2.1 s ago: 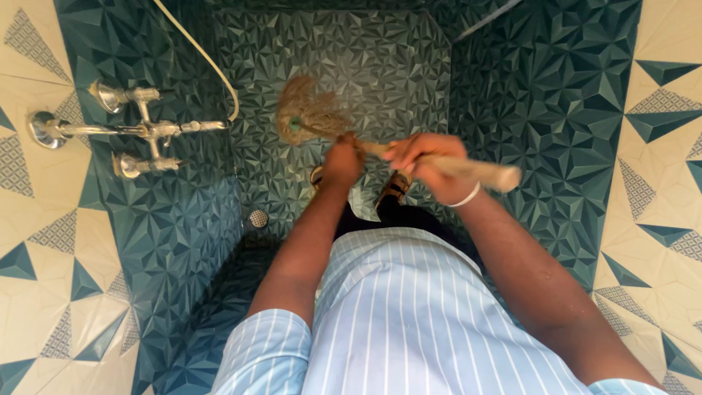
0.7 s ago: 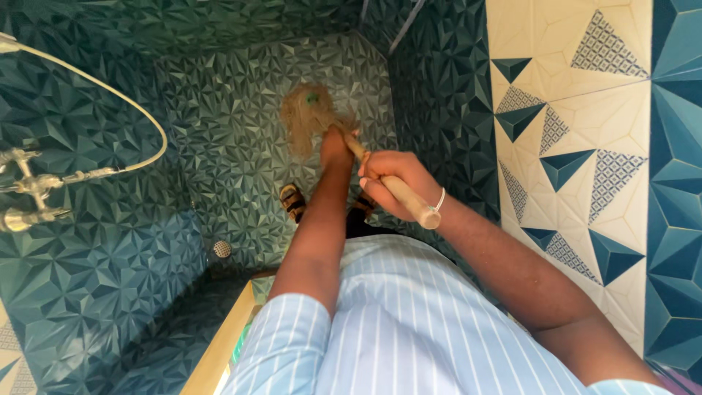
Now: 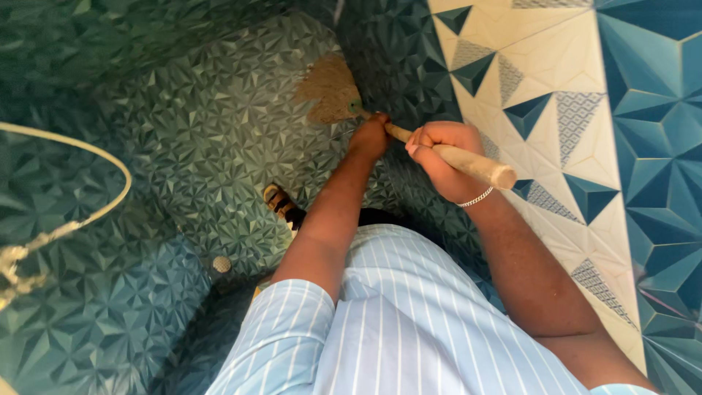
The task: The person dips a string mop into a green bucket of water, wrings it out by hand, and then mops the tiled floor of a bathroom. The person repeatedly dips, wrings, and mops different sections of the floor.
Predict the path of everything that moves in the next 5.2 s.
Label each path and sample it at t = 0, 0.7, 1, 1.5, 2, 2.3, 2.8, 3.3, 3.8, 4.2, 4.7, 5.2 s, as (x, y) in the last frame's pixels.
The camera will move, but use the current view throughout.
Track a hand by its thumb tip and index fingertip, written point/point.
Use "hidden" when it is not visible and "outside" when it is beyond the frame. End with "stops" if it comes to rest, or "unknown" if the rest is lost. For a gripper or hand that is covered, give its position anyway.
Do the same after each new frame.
string mop with wooden handle: (393, 131) (238, 182) (254, 166) (315, 163) (246, 177) (175, 201) (147, 263) (244, 251) (328, 235) (256, 281) (206, 287) (257, 270)
left hand: (390, 130)/(390, 120) (243, 173)/(235, 163) (274, 165)/(254, 142) (349, 155)/(342, 147) (273, 163)/(269, 157) (208, 184)/(198, 175) (180, 233)/(167, 232) (257, 218)/(250, 214) (331, 207)/(326, 201) (257, 258)/(257, 252) (231, 253)/(217, 247) (284, 232)/(277, 228)
right hand: (416, 148)/(431, 161) (233, 227)/(241, 218) (225, 200)/(244, 202) (277, 201)/(287, 203) (218, 214)/(229, 216) (139, 245)/(150, 242) (133, 305)/(129, 310) (244, 318)/(252, 306) (353, 291)/(351, 295) (277, 320)/(272, 323) (200, 342)/(195, 344) (235, 350)/(234, 347)

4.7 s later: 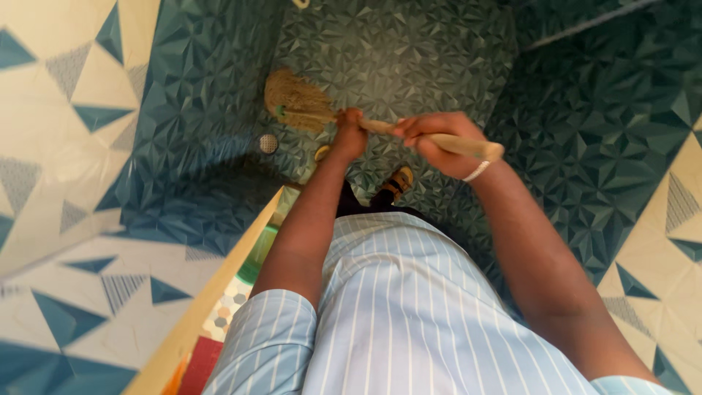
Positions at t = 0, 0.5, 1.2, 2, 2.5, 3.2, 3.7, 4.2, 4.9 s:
string mop with wooden handle: (373, 126) (454, 142) (441, 173) (448, 214) (478, 258) (410, 225) (497, 243) (541, 273) (477, 257)
left hand: (365, 128)/(362, 113) (441, 145)/(443, 136) (430, 168)/(428, 158) (420, 200)/(423, 185) (456, 238)/(464, 235) (388, 214)/(392, 197) (465, 228)/(473, 211) (515, 263)/(521, 253) (459, 250)/(457, 241)
right hand: (420, 145)/(410, 145) (494, 164)/(488, 163) (478, 214)/(476, 215) (506, 275)/(502, 266) (503, 320)/(505, 316) (445, 277)/(444, 278) (547, 307)/(550, 300) (581, 321)/(582, 313) (508, 301)/(508, 296)

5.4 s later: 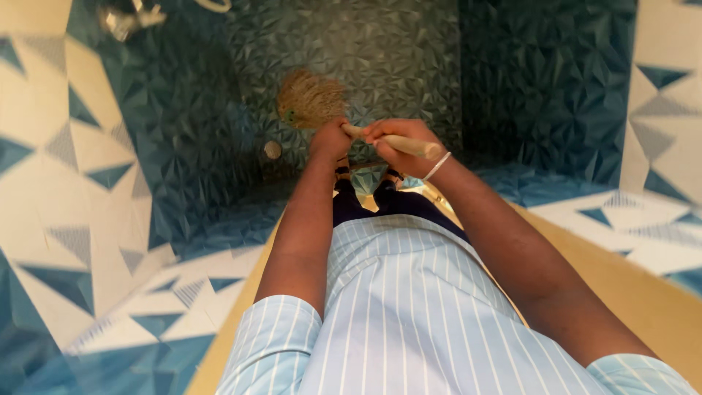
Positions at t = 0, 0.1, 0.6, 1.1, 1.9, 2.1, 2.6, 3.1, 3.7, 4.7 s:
string mop with wooden handle: (351, 131) (346, 135) (366, 152) (360, 139) (342, 188) (349, 202) (400, 199) (482, 187) (482, 185) (368, 198)
left hand: (354, 134)/(349, 126) (348, 138)/(343, 131) (360, 155)/(352, 137) (353, 143)/(348, 127) (339, 168)/(334, 161) (349, 184)/(343, 175) (401, 180)/(395, 174) (497, 171)/(491, 163) (479, 178)/(472, 169) (357, 182)/(351, 179)
right hand: (379, 148)/(370, 140) (373, 154)/(362, 144) (399, 176)/(398, 176) (393, 161)/(392, 160) (364, 229)/(362, 234) (366, 245)/(364, 248) (415, 249)/(411, 246) (501, 218)/(500, 214) (500, 215)/(501, 215) (387, 224)/(386, 227)

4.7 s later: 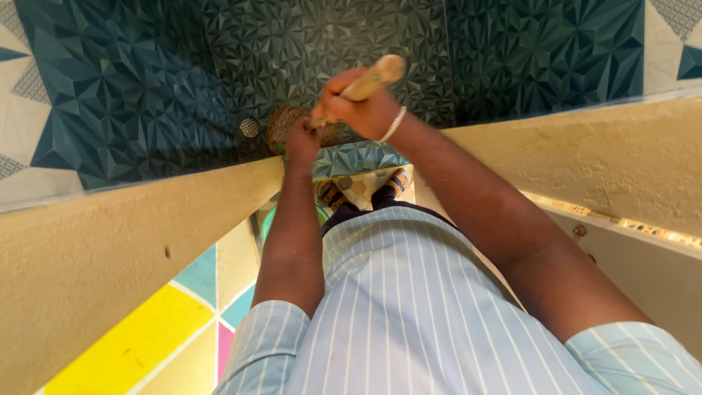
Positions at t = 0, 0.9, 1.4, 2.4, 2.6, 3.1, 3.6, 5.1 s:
string mop with wooden handle: (321, 118) (376, 101) (277, 93) (250, 117) (252, 115) (324, 128) (353, 99) (304, 122)
left hand: (319, 123)/(312, 122) (383, 103)/(384, 90) (276, 99)/(277, 89) (261, 130)/(254, 124) (262, 130)/(254, 121) (322, 137)/(314, 127) (362, 104)/(364, 96) (310, 122)/(298, 120)
right hand: (326, 106)/(328, 115) (361, 101)/(361, 95) (295, 101)/(287, 107) (252, 95)/(257, 103) (250, 103)/(256, 107) (345, 123)/(347, 127) (334, 106)/(354, 106) (312, 117)/(301, 118)

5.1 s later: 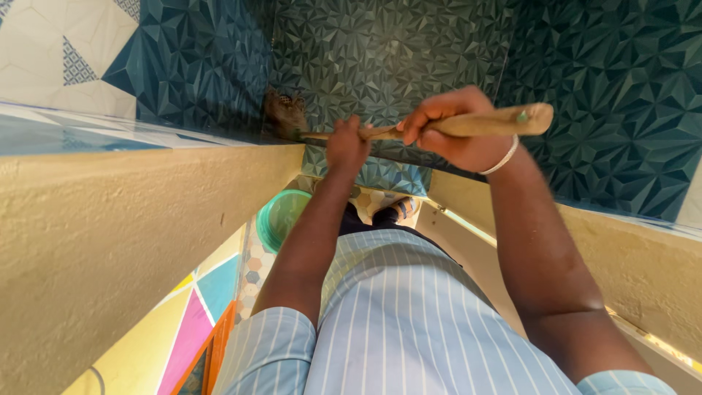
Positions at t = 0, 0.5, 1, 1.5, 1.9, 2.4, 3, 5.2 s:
string mop with wooden handle: (380, 133) (390, 116) (322, 105) (345, 134) (377, 131) (338, 129) (361, 145) (426, 239)
left hand: (369, 131)/(358, 124) (391, 118)/(387, 113) (316, 94)/(308, 89) (331, 134)/(322, 127) (374, 120)/(368, 122) (326, 113)/(322, 109) (340, 143)/(332, 136) (422, 221)/(430, 199)
right hand: (420, 142)/(410, 139) (408, 128)/(402, 125) (337, 143)/(340, 137) (384, 139)/(385, 143) (396, 150)/(401, 150) (359, 159)/(363, 153) (404, 147)/(399, 150) (430, 277)/(445, 265)

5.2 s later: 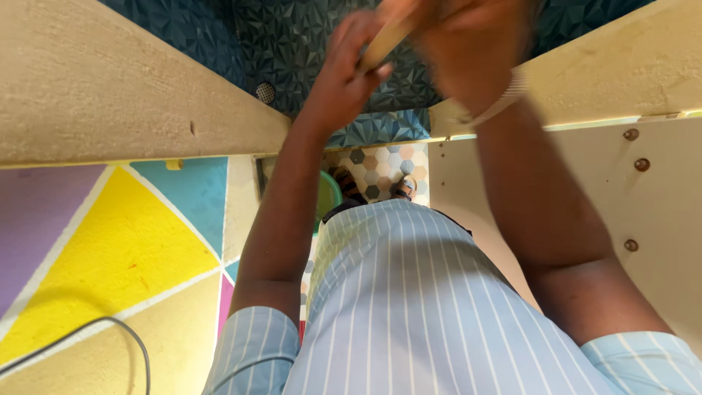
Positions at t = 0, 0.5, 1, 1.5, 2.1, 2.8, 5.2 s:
string mop with wooden handle: (378, 49) (386, 123) (468, 116) (464, 115) (434, 104) (457, 107) outside
left hand: (385, 66)/(380, 27) (370, 123)/(371, 119) (452, 120)/(454, 113) (453, 122)/(449, 121) (387, 132)/(379, 120) (457, 115)/(446, 101) unknown
right hand: (370, 40)/(385, 26) (353, 138)/(365, 139) (441, 114)/(451, 121) (438, 112)/(446, 118) (407, 107)/(404, 115) (472, 102)/(469, 104) outside

